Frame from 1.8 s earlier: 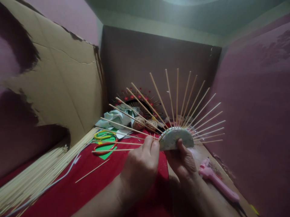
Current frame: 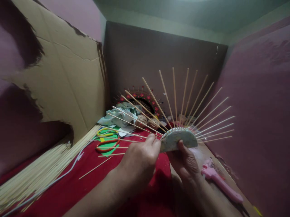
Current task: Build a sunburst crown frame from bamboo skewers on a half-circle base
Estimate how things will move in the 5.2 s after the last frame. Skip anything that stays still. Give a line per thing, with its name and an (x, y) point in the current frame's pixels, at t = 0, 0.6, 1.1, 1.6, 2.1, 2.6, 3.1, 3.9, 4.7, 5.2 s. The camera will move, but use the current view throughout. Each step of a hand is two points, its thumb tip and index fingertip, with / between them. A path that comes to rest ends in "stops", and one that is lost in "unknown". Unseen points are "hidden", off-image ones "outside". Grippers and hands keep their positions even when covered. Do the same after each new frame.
left hand: (147, 154)/(158, 151) (153, 149)/(160, 148) (156, 150)/(162, 144) (158, 151)/(162, 146) (157, 149)/(162, 144) (157, 150)/(162, 144) (157, 150)/(162, 145) (156, 153)/(162, 149) (159, 156)/(162, 146) (158, 157)/(162, 146)
right hand: (180, 141)/(177, 134) (182, 138)/(176, 132) (186, 136)/(180, 131) (184, 138)/(180, 133) (183, 136)/(178, 132) (184, 138)/(177, 132) (184, 138)/(177, 132) (180, 137)/(177, 134) stops

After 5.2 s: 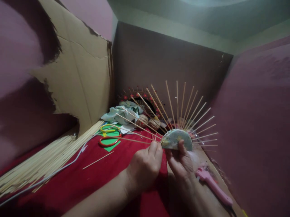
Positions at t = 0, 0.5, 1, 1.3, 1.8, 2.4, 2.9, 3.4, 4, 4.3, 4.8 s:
left hand: (158, 155)/(162, 146) (154, 153)/(159, 145) (153, 151)/(158, 144) (153, 152)/(159, 144) (153, 152)/(159, 144) (152, 153)/(159, 145) (150, 153)/(159, 148) (152, 152)/(158, 151) (150, 149)/(158, 144) stops

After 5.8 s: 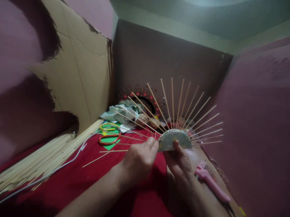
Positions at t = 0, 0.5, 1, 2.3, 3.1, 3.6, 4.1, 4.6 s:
left hand: (154, 150)/(159, 144) (153, 152)/(159, 144) (155, 154)/(161, 144) (154, 152)/(160, 144) (154, 152)/(159, 145) (154, 152)/(160, 144) (154, 153)/(160, 144) (156, 154)/(159, 150)
right hand: (176, 140)/(173, 136) (182, 137)/(178, 132) (176, 137)/(176, 134) (175, 141)/(177, 137) stops

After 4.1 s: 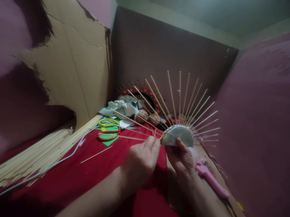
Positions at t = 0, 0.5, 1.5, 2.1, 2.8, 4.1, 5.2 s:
left hand: (154, 149)/(160, 140) (156, 150)/(159, 146) (157, 152)/(161, 143) (155, 147)/(161, 140) (155, 147)/(160, 140) (151, 149)/(159, 142) (152, 148)/(158, 144)

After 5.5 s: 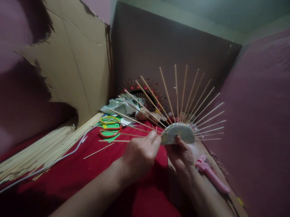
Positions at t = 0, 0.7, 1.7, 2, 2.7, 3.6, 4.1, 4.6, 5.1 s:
half-circle base with radiating bamboo skewers: (178, 131) (179, 130) (179, 131) (180, 130) (180, 131) (183, 129) (179, 134) (183, 136) (186, 139)
left hand: (156, 146)/(161, 140) (157, 148)/(163, 140) (155, 148)/(162, 145) (156, 148)/(162, 143) (156, 151)/(164, 145) (156, 147)/(164, 141) (151, 145)/(163, 138) (157, 143)/(168, 138) (161, 145)/(172, 140)
right hand: (176, 136)/(178, 130) (180, 131)/(178, 127) (179, 132)/(180, 128) (180, 131)/(178, 126) (180, 132)/(179, 127) (183, 133)/(181, 127) (171, 142)/(171, 136) (168, 143)/(168, 137) (167, 146)/(168, 138)

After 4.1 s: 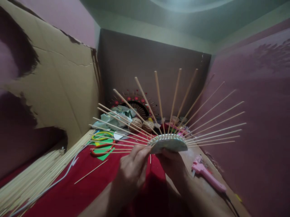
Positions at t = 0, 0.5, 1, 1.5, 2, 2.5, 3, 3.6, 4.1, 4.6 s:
half-circle base with radiating bamboo skewers: (168, 141) (171, 143) (173, 146) stops
left hand: (144, 157)/(153, 148) (146, 155)/(156, 148) (150, 156)/(159, 149) (143, 161)/(157, 153) (147, 157)/(158, 151) (152, 164)/(165, 154) (148, 164)/(163, 154) (150, 161)/(162, 153) (149, 162)/(163, 152) (147, 164)/(161, 153)
right hand: (162, 150)/(162, 144) (159, 152)/(158, 146) (158, 156)/(157, 147) (158, 156)/(157, 148) (159, 157)/(159, 149) (158, 158)/(159, 152) (158, 154)/(155, 153) (158, 156)/(157, 149) (157, 158)/(157, 151) (158, 159)/(159, 152)

